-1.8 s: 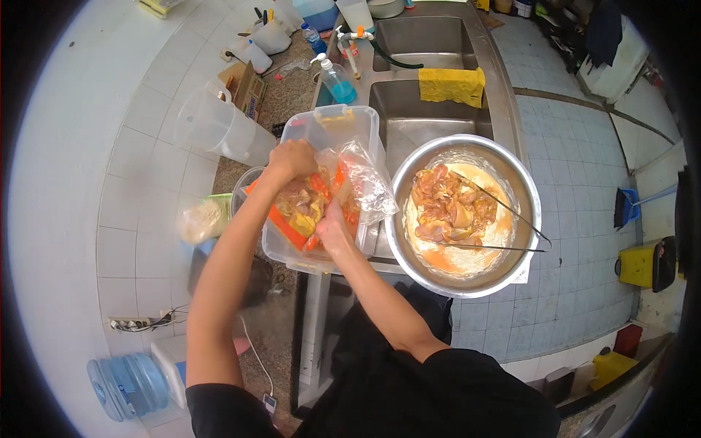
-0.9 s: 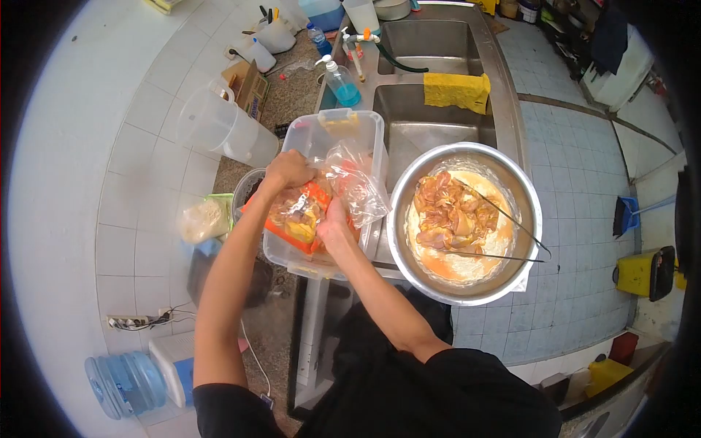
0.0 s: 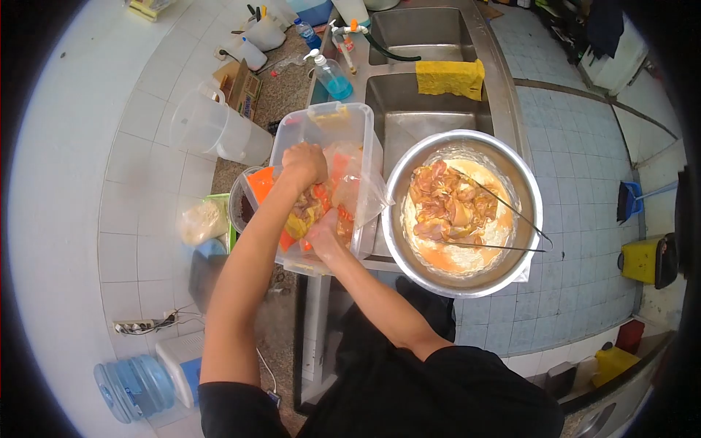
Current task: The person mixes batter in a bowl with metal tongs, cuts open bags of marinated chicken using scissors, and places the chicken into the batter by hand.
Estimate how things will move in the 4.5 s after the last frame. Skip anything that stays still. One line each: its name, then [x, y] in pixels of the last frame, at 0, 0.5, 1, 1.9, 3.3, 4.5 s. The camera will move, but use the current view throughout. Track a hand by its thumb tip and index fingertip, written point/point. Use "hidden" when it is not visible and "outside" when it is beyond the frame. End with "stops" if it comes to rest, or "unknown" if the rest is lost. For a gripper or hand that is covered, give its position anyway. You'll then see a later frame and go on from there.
clear and orange plastic chicken bag: [307, 207] [304, 209] [281, 186] [466, 180] [325, 168] [340, 158]
clear and orange plastic chicken bag: [345, 224] [345, 224] [345, 224] [345, 224] [318, 237] [296, 237]
left hand: [315, 173]/[311, 163] [309, 172]/[305, 165] [235, 173]/[257, 180] [427, 119]/[444, 146] [285, 233]/[282, 229] [279, 240]/[278, 233]
right hand: [328, 196]/[306, 183] [332, 191]/[308, 182] [306, 156]/[295, 156] [516, 173]/[501, 164] [337, 183]/[336, 176] [290, 211]/[293, 217]

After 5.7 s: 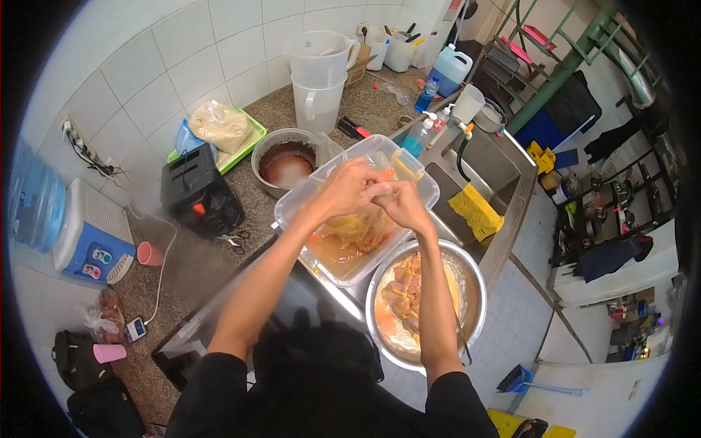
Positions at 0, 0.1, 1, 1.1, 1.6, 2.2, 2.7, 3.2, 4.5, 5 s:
clear and orange plastic chicken bag: [359, 221] [358, 219] [337, 223] [334, 224] [335, 229] [345, 222] [376, 226] [387, 215] [354, 199] [326, 187]
black-handled scissors: [233, 240] [233, 240] [231, 239] [227, 239] [234, 243] [318, 323] [341, 244] [367, 217] [367, 185] [245, 258]
left hand: [383, 189]/[382, 181] [367, 190]/[367, 179] [341, 226]/[336, 227] [342, 226]/[336, 228] [340, 220]/[341, 221] [363, 190]/[350, 200] [382, 175]/[361, 187] [388, 168]/[364, 182] [352, 160]/[335, 181] [356, 143]/[346, 165]
right hand: [373, 197]/[373, 186] [371, 203]/[368, 198] [239, 248]/[239, 233] [232, 247]/[233, 229] [241, 252]/[242, 240] [316, 337]/[308, 329] [358, 238]/[341, 239] [387, 214]/[354, 221] [390, 172]/[362, 177] [244, 274]/[260, 262]

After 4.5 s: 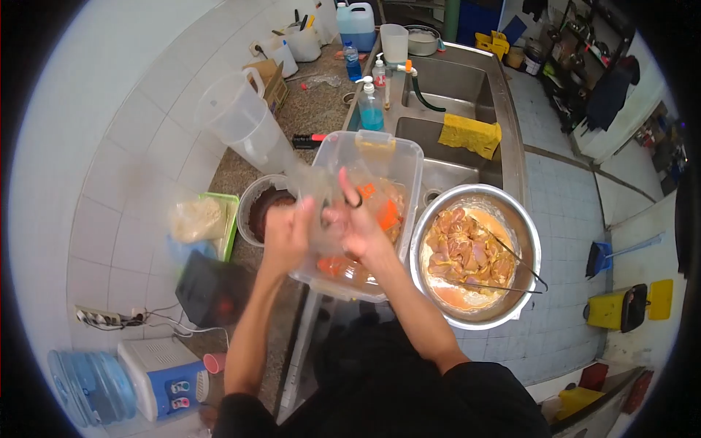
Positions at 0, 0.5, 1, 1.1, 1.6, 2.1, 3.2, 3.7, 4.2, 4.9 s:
clear and orange plastic chicken bag: [334, 224] [296, 230] [279, 248] [275, 247] [274, 232] [325, 222] [320, 203] [368, 199] [351, 210] [345, 205]
black-handled scissors: [337, 203] [287, 326] [281, 306] [281, 304] [279, 298] stops
left hand: [301, 199]/[303, 225] [297, 175]/[305, 199] [287, 172]/[295, 203] [285, 170]/[292, 204] [274, 155]/[268, 191] [292, 154]/[287, 170] [284, 60]/[259, 108] [250, 198]/[257, 150] [324, 216]/[323, 198] [327, 224]/[329, 211]
right hand: [350, 177]/[328, 199] [293, 339]/[301, 319] [284, 305]/[280, 294] [288, 304]/[282, 295] [291, 320]/[294, 312] [349, 211]/[361, 222] [369, 215]/[341, 210] [402, 191]/[380, 180] [362, 207]/[381, 166] [352, 202]/[357, 152]

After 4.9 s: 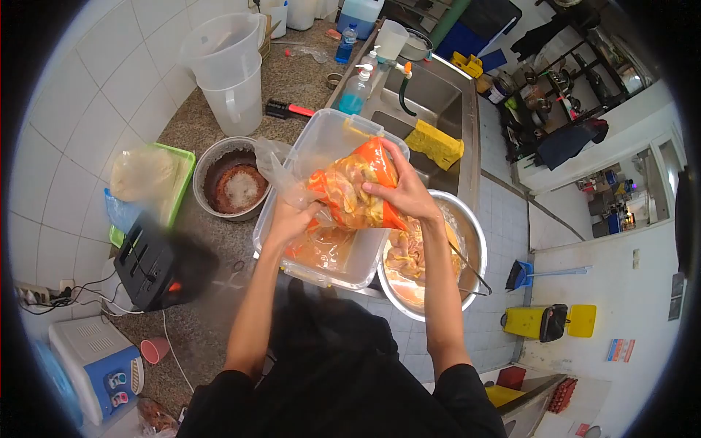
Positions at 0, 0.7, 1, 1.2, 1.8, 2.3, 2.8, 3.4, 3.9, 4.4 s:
clear and orange plastic chicken bag: [350, 189] [345, 178] [343, 184] [343, 182] [343, 185] [340, 188] [338, 186] [341, 186] [385, 198] [460, 249]
left hand: [321, 205]/[327, 191] [331, 196]/[324, 181] [331, 199]/[324, 185] [330, 199]/[325, 188] [336, 199]/[329, 181] [333, 202]/[324, 179] [330, 199]/[324, 179] [331, 192]/[328, 175] [363, 199]/[361, 187] [435, 225]/[437, 221]
right hand: [365, 188]/[377, 140] [351, 175]/[363, 141] [358, 174]/[361, 163] [361, 175]/[362, 164] [348, 167]/[361, 165] [337, 172]/[349, 155] [332, 170]/[347, 160] [345, 164]/[355, 161] [423, 186]/[417, 181] [500, 237]/[490, 238]

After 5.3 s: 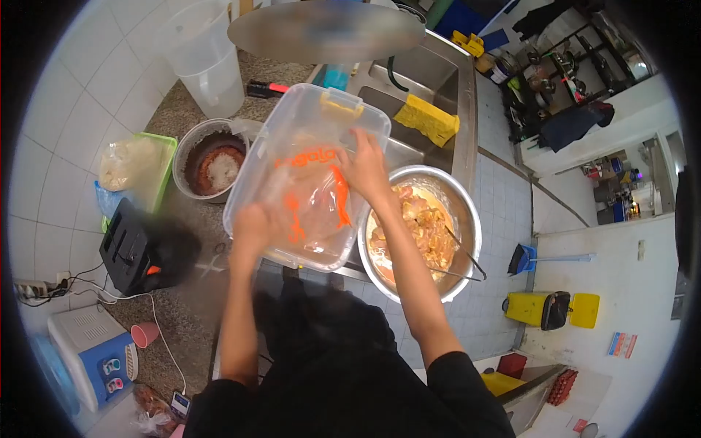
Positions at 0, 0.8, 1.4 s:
clear and orange plastic chicken bag: [313, 206] [286, 198] [297, 201]
left hand: [273, 210]/[266, 207] [303, 218]/[294, 208] [306, 228]/[296, 216]
right hand: [340, 145]/[349, 137] [329, 151]/[337, 150] [326, 162]/[336, 160]

